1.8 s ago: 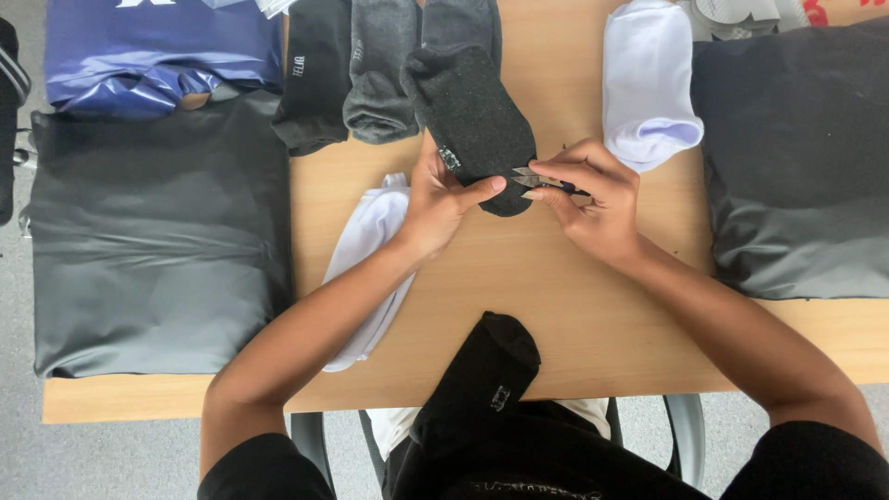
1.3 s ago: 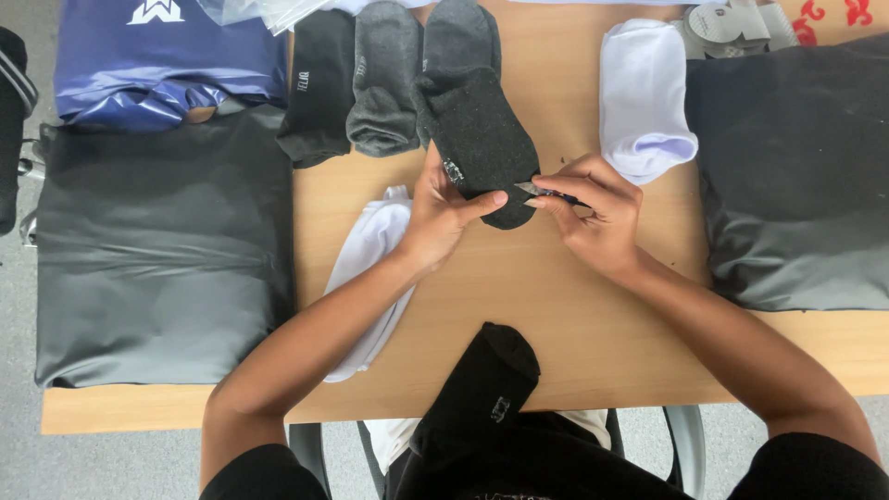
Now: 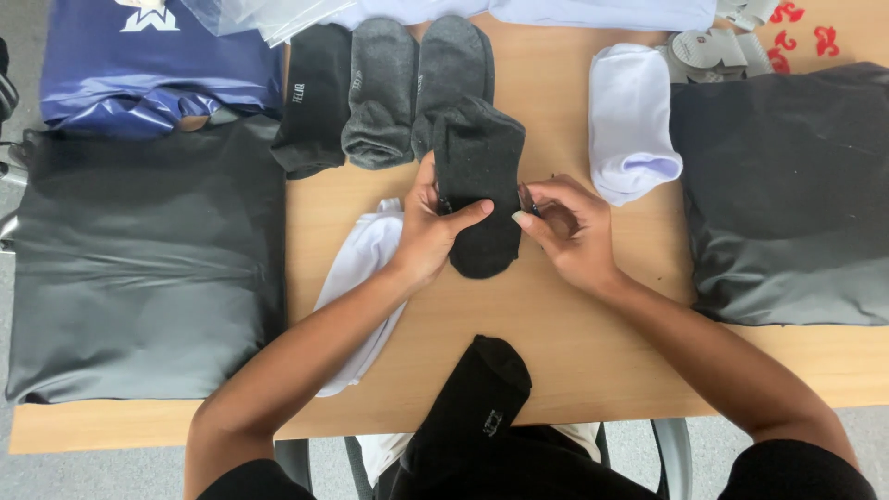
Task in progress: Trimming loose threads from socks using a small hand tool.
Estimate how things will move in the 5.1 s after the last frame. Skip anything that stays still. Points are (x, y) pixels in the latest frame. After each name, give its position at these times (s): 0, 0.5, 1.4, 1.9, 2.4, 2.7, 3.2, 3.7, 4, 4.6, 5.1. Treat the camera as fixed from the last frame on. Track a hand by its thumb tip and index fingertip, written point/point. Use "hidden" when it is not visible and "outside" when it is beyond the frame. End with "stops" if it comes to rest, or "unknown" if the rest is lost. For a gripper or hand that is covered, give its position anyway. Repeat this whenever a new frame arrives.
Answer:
dark gray ankle sock: (481, 183) (487, 205) (490, 225) (489, 227) (488, 228) (489, 228) (491, 229) (490, 233) (490, 233) (490, 237) (492, 243)
small thread snips: (532, 208) (549, 208) (565, 201) (562, 199) (563, 199) (564, 199) (566, 201) (564, 204) (563, 204) (563, 206) (559, 211)
left hand: (496, 205)/(464, 148) (491, 204)/(468, 166) (507, 213)/(488, 174) (508, 215)/(491, 178) (507, 215)/(491, 178) (507, 216)/(491, 179) (504, 216)/(491, 178) (505, 220)/(490, 169) (509, 220)/(493, 163) (506, 223)/(495, 175) (500, 201)/(501, 193)
right hand: (519, 212)/(523, 186) (528, 207)/(534, 183) (538, 197)/(539, 175) (536, 196)/(539, 179) (535, 196)/(540, 181) (537, 195)/(540, 182) (535, 198)/(540, 177) (535, 199)/(538, 183) (535, 201)/(537, 186) stops

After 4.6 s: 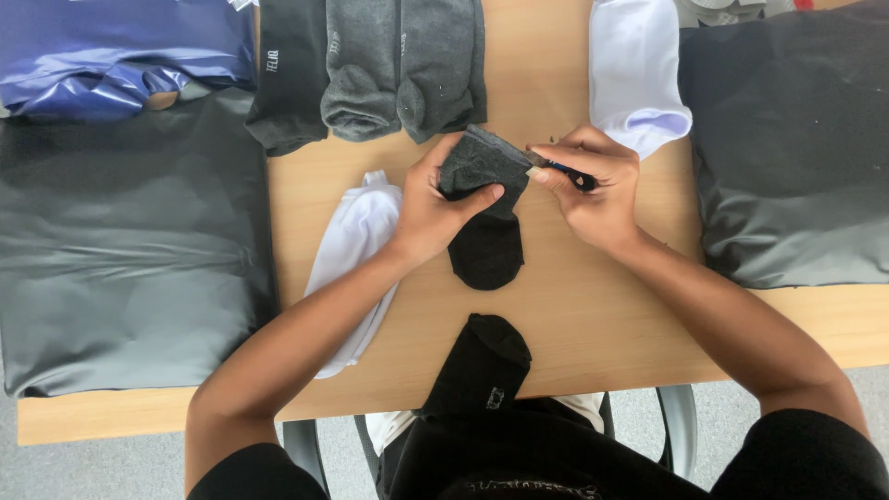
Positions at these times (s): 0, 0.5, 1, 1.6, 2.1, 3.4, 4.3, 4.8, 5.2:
dark gray ankle sock: (485, 207) (487, 213) (489, 225) (488, 227) (487, 235) (488, 240) (479, 246) stops
small thread snips: (561, 169) (556, 175) (555, 178) (561, 170) (553, 179) (548, 185) (551, 178) (552, 181) (564, 167)
left hand: (501, 190)/(487, 139) (493, 167)/(494, 158) (499, 174)/(499, 177) (501, 171)/(501, 177) (508, 183)/(506, 186) (498, 170)/(506, 194) (497, 181)/(513, 164) stops
right hand: (530, 165)/(532, 150) (527, 171)/(529, 147) (526, 172)/(525, 154) (533, 167)/(535, 144) (524, 175)/(524, 159) (521, 182)/(519, 162) (523, 181)/(519, 161) (523, 179)/(519, 163) (532, 165)/(534, 145)

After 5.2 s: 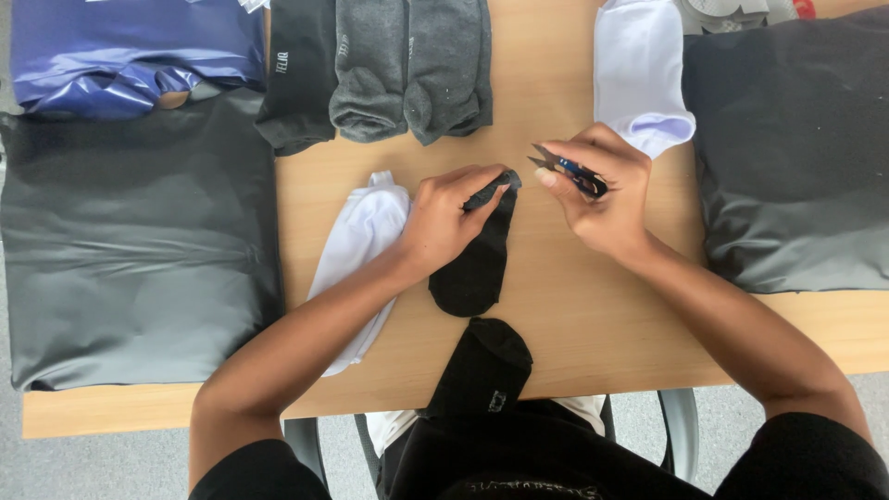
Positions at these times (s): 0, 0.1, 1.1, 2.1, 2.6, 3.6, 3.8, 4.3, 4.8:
dark gray ankle sock: (481, 247) (480, 247) (480, 249) (481, 235) (481, 236) (479, 205) stops
small thread snips: (568, 169) (562, 175) (549, 195) (549, 183) (551, 185) (546, 166) stops
left hand: (502, 181)/(514, 169) (500, 180)/(511, 168) (499, 184)/(500, 175) (490, 151)/(468, 205) (492, 157)/(476, 206) (478, 150)/(472, 142) stops
right hand: (536, 167)/(539, 147) (533, 170)/(536, 150) (522, 183)/(519, 165) (522, 180)/(520, 159) (524, 179)/(519, 160) (528, 163)/(526, 144) stops

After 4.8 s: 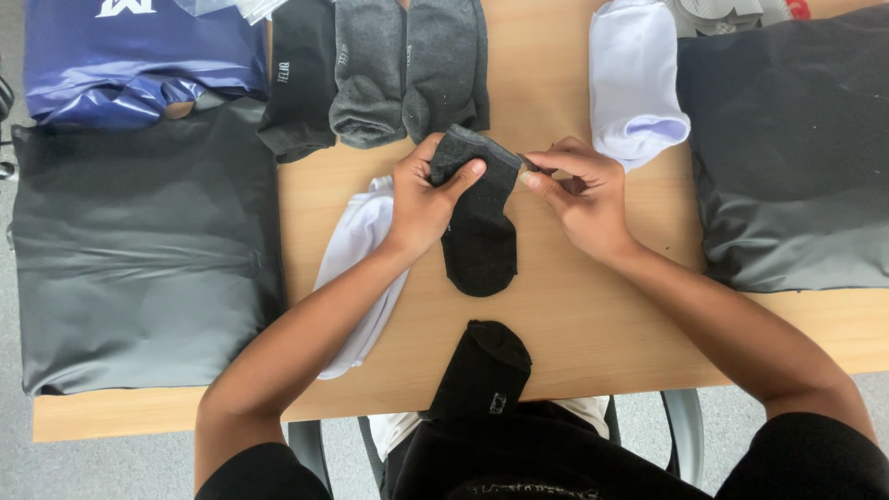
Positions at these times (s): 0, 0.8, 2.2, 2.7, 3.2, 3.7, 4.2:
dark gray ankle sock: (476, 210) (491, 211) (492, 207) (493, 184) (480, 145) (446, 119) (443, 120)
small thread snips: (542, 169) (535, 192) (549, 175) (560, 162) (567, 146) (557, 158) (563, 157)
left hand: (482, 159)/(474, 151) (469, 151)/(473, 141) (457, 147)/(466, 134) (423, 121)/(461, 150) (503, 184)/(459, 112) (478, 158)/(421, 103) (477, 157)/(422, 100)
right hand: (525, 173)/(526, 155) (521, 176)/(513, 159) (540, 164)/(537, 148) (520, 176)/(536, 143) (549, 142)/(550, 125) (539, 155)/(541, 131) (537, 155)/(545, 130)

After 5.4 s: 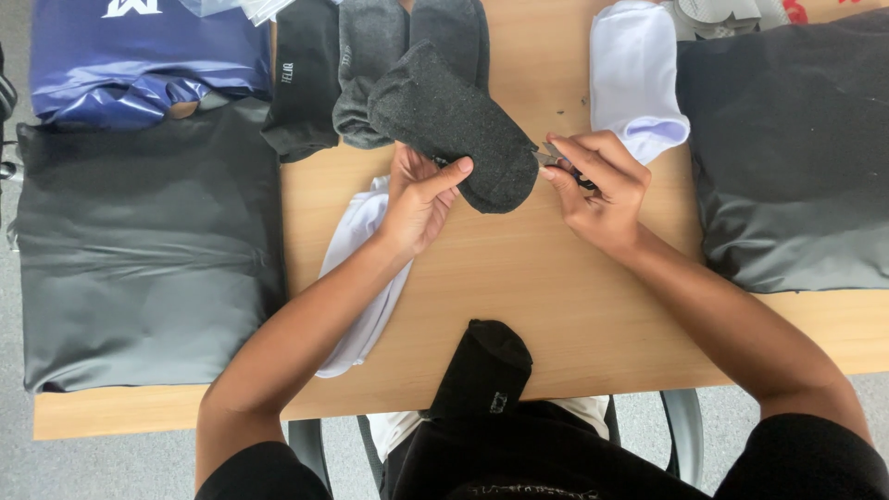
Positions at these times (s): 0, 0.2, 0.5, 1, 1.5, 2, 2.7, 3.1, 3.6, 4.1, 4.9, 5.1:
dark gray ankle sock: (458, 129) (460, 130) (460, 129) (460, 128) (459, 132) (457, 130) (454, 141) (457, 147) stops
small thread snips: (564, 164) (559, 163) (556, 161) (555, 160) (551, 163) (546, 166) (533, 189) stops
left hand: (470, 159)/(431, 106) (470, 160)/(432, 105) (471, 161)/(433, 105) (473, 162)/(435, 106) (475, 168)/(445, 119) (474, 164)/(442, 108) (497, 181)/(458, 135) (498, 182)/(465, 143) (497, 182)/(466, 146) (497, 183)/(466, 143) (494, 181)/(465, 134) (493, 183)/(463, 137)
right hand: (545, 160)/(550, 139) (548, 160)/(549, 142) (549, 159)/(548, 142) (551, 158)/(544, 140) (546, 159)/(543, 140) (549, 164)/(540, 146) (528, 189)/(514, 172) (522, 193)/(512, 172) (522, 191)/(511, 171) (520, 191)/(511, 171) (522, 186)/(516, 171) (528, 183)/(519, 176)

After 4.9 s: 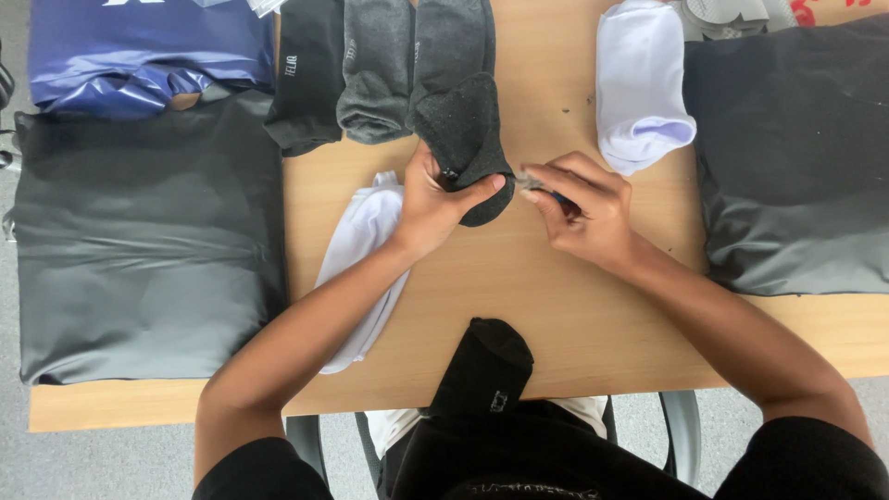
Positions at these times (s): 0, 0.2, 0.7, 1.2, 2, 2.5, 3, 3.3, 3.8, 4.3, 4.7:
small thread snips: (542, 187) (536, 186) (534, 185) (533, 183) (532, 183) (558, 171) (547, 179) (544, 171) stops
left hand: (499, 179)/(470, 131) (498, 181)/(468, 134) (498, 180)/(469, 137) (497, 180)/(466, 140) (498, 177)/(467, 134) (493, 164)/(461, 124) (506, 191)/(475, 140) (502, 197)/(479, 149) (503, 195)/(483, 157) (505, 196)/(486, 160) (499, 202)/(482, 161)
right hand: (527, 184)/(522, 169) (534, 182)/(525, 174) (535, 183)/(524, 174) (537, 184)/(525, 175) (535, 181)/(523, 172) (536, 167)/(538, 146) (539, 168)/(537, 152) (540, 170)/(533, 156) stops

